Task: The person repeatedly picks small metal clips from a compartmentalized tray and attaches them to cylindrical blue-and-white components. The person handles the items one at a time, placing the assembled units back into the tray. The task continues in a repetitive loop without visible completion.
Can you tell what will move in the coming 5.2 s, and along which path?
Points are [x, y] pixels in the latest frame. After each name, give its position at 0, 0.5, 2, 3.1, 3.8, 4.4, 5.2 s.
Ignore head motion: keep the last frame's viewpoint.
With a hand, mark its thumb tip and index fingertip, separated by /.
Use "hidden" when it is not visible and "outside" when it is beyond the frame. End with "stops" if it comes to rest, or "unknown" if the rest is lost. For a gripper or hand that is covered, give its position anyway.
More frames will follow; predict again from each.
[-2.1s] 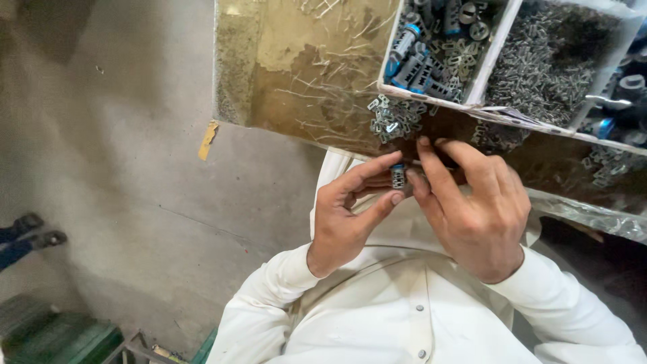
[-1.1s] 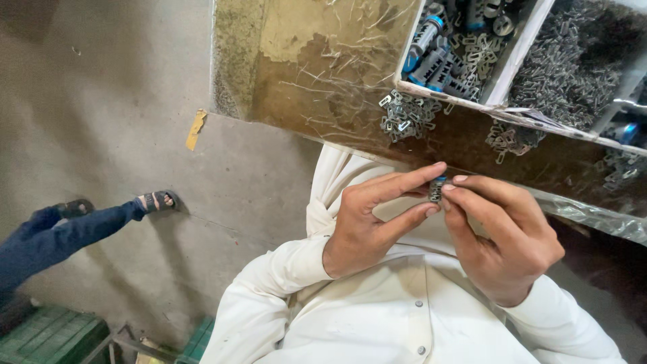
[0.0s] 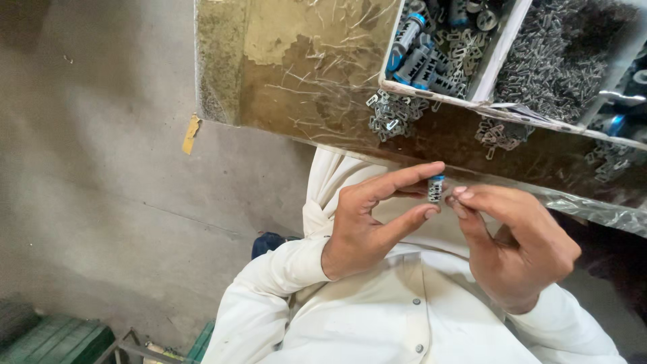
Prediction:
grey lock cylinder with blue cap: [435, 189] [433, 191] [443, 195] [456, 214] [463, 210] [464, 214] hidden
grey lock cylinder with blue cap: [459, 12] [459, 12] [459, 12] [459, 12] [459, 12] [459, 12] [511, 118]
black-headed key on a ring: [632, 102] [632, 102] [632, 102] [632, 102] [635, 106] [496, 222] hidden
left hand: [431, 214]/[437, 164] [426, 214]/[437, 166] [437, 220]/[444, 170] [446, 228]/[456, 202] [452, 220]/[463, 198] [443, 221]/[454, 200] outside
right hand: [456, 197]/[470, 188] [442, 204]/[449, 191] [455, 210]/[466, 200] [513, 196]/[532, 171] [640, 139]/outside [497, 207]/[496, 185] [552, 192]/[563, 160]

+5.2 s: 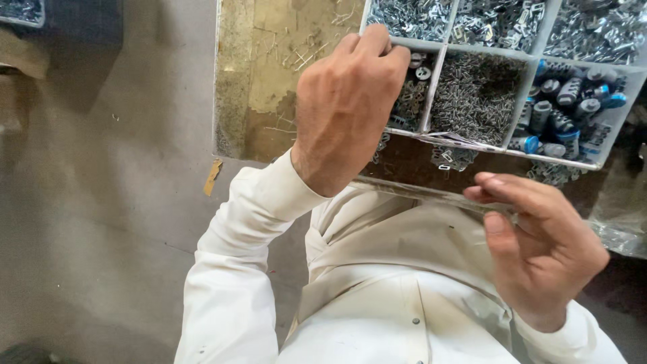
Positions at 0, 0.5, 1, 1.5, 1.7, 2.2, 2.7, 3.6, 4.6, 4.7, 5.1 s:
grey lock cylinder with blue cap: [437, 152] [471, 211] [470, 199] [466, 73] [477, 69] [480, 50] [470, 53] [478, 44] [472, 57] [472, 52] [472, 50]
left hand: [391, 63]/[390, 65] [446, 231]/[459, 198] [459, 219]/[467, 179] [441, 99]/[478, 46] [460, 100]/[499, 41] [474, 103]/[503, 47] [464, 114]/[497, 58] [476, 108]/[500, 49] [475, 117]/[497, 57] [477, 113]/[500, 52] [474, 113]/[499, 49]
right hand: [493, 213]/[498, 186] [472, 217]/[484, 201] [479, 206]/[489, 202] [478, 114]/[489, 89] [486, 111]/[504, 93] [496, 101]/[516, 95] [496, 95]/[516, 97] [494, 117]/[513, 112] [500, 104]/[516, 107] [501, 110]/[515, 107] [505, 111]/[520, 113]

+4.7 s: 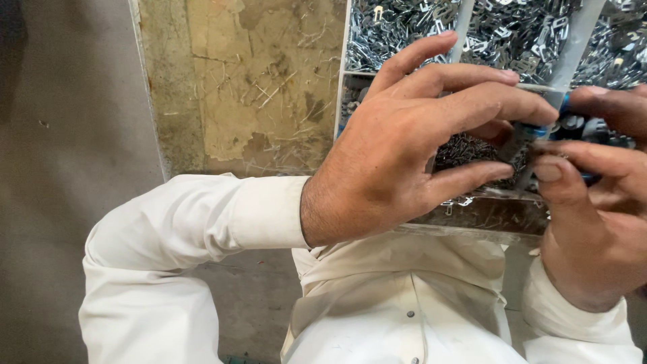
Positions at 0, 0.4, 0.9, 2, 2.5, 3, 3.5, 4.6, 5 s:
grey lock cylinder with blue cap: [521, 144] [523, 143] [517, 149] [518, 148] [516, 158] [515, 160] [512, 156] [511, 143] [513, 151]
left hand: [502, 178]/[545, 114] [500, 177]/[545, 114] [494, 180]/[534, 122] [495, 182]/[540, 124] [491, 186]/[540, 131] [488, 185]/[541, 132] [488, 183]/[536, 130] [492, 168]/[541, 112] [491, 178]/[540, 119]
right hand: [526, 159]/[541, 152] [533, 164]/[547, 158] [517, 168]/[536, 164] [539, 166]/[551, 159] [530, 165]/[554, 162] [529, 173]/[551, 164] [523, 166]/[541, 157] [488, 175]/[520, 154] [524, 164]/[547, 161]

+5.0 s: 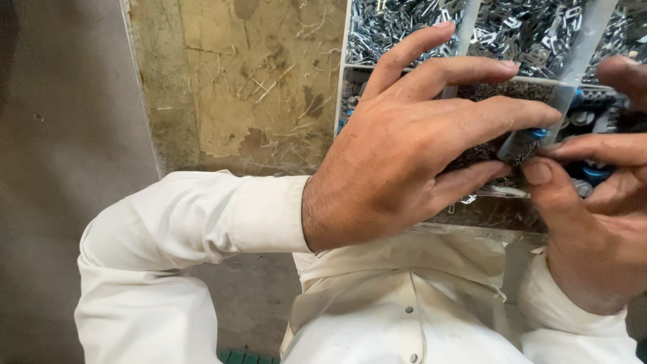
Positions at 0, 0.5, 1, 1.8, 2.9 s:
grey lock cylinder with blue cap: [524, 144] [533, 152] [535, 154] [530, 150] [529, 152]
left hand: [500, 171]/[554, 110] [507, 180]/[561, 121] [511, 177]/[550, 101] [505, 181]/[558, 115] [512, 182]/[563, 119]
right hand: [532, 158]/[556, 155] [553, 145]/[573, 138] [556, 148]/[565, 141] [537, 162]/[555, 160] [544, 162]/[549, 157]

